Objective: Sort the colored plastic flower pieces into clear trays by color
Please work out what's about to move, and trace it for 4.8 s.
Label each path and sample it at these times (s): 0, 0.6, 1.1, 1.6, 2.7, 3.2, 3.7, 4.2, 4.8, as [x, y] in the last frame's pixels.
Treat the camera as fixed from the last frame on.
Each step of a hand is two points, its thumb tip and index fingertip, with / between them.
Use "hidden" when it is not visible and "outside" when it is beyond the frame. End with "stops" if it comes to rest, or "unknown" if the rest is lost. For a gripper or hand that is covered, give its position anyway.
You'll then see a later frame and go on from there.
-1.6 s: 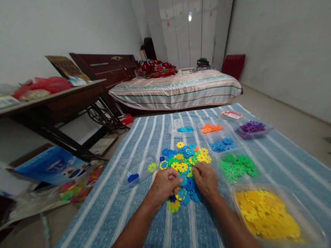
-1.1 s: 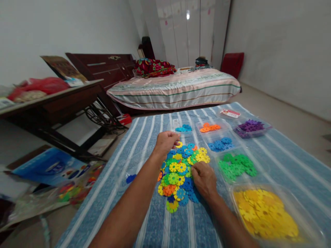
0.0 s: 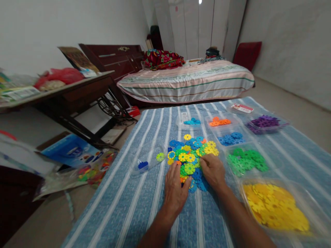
lime green flower piece: [190, 168] [190, 168] [197, 172] [176, 157] [158, 154] stops
green flower piece: hidden [192, 178] [192, 178] [192, 178] [192, 178] [192, 175] [186, 170] [193, 172] [240, 152]
left hand: [186, 178]/[180, 164] [193, 184]/[191, 174] [196, 176]/[196, 167] [176, 159]/[178, 158] [193, 183]/[190, 178] [193, 181]/[190, 181] [184, 169]/[184, 176] [191, 168]/[189, 166] [237, 144]/[233, 141]
right hand: [202, 159]/[201, 164] [203, 159]/[202, 163] [203, 159]/[201, 163] [203, 159]/[201, 163] [203, 159]/[202, 164] [203, 158]/[202, 163] [203, 158]/[201, 161] [203, 157]/[201, 161] [204, 158]/[201, 156]

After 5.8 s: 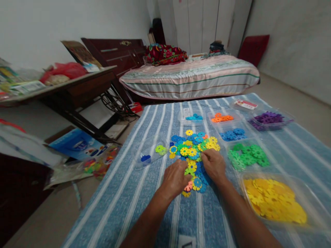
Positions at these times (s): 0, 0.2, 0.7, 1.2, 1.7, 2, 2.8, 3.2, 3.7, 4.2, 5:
lime green flower piece: [192, 167] [189, 174] [160, 145] stops
orange flower piece: hidden hidden [184, 183] [184, 183] [184, 183] [184, 183] [184, 183] [184, 183] [184, 181] [181, 170] [220, 115]
left hand: [187, 175]/[187, 173] [187, 174]/[189, 176] [153, 142]/[155, 143] [153, 143]/[156, 144] [174, 165]/[173, 170] [186, 184]/[182, 183] [182, 185]/[182, 186] [180, 186]/[179, 186] [178, 185]/[177, 185] [180, 175]/[180, 174] [190, 149]/[190, 152]

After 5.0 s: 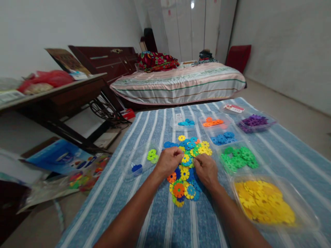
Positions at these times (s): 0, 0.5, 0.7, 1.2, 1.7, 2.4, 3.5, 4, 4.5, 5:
orange flower piece: [178, 190] [179, 190] [178, 190] [178, 171] [211, 119] hidden hidden hidden hidden hidden
orange flower piece: [172, 177] [172, 177] [172, 177] [172, 177] [172, 177] [172, 177] [172, 175] [167, 173] [176, 174] [226, 135]
left hand: [183, 156]/[183, 159] [180, 194]/[177, 193] [179, 194]/[176, 194] [183, 166]/[178, 169] [194, 136]/[191, 139] [170, 181]/[169, 185] [173, 178]/[171, 178] [167, 173]/[168, 179] [178, 172]/[175, 177] [198, 132]/[197, 132]

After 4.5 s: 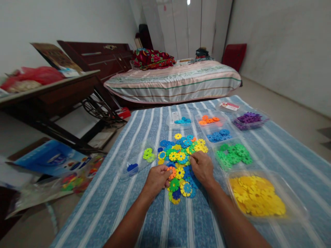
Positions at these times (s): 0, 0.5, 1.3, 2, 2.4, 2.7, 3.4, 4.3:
orange flower piece: [172, 173] [221, 133] [221, 133] [226, 136] [222, 126] [207, 117] hidden hidden
left hand: [174, 171]/[171, 176] [193, 131]/[192, 130] [218, 134]/[221, 135] [221, 139]/[224, 138] [220, 126]/[218, 126] [203, 111]/[201, 112] [168, 168]/[168, 171] [174, 172]/[176, 163]
right hand: [192, 157]/[190, 161] [192, 157]/[190, 161] [192, 157]/[189, 159] [190, 157]/[188, 155] [191, 156]/[188, 160] [191, 157]/[189, 160] stops

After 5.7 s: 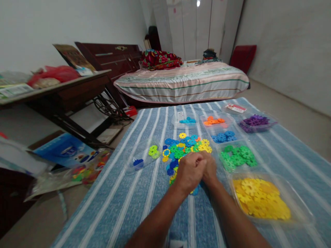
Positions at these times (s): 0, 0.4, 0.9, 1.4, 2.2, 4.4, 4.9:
yellow flower piece: hidden [183, 160] [180, 159] [248, 187] hidden hidden hidden
yellow flower piece: [181, 172] [181, 172] [181, 172] [180, 172] [179, 172] [246, 188] hidden
left hand: [204, 162]/[205, 165] [183, 166]/[184, 162] [179, 160]/[180, 164] [208, 166]/[209, 167] [180, 176]/[179, 174] unknown

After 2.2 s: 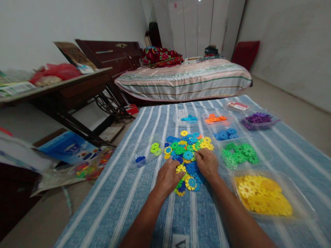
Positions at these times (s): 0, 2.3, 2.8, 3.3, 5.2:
yellow flower piece: [180, 169] [247, 186] hidden hidden hidden

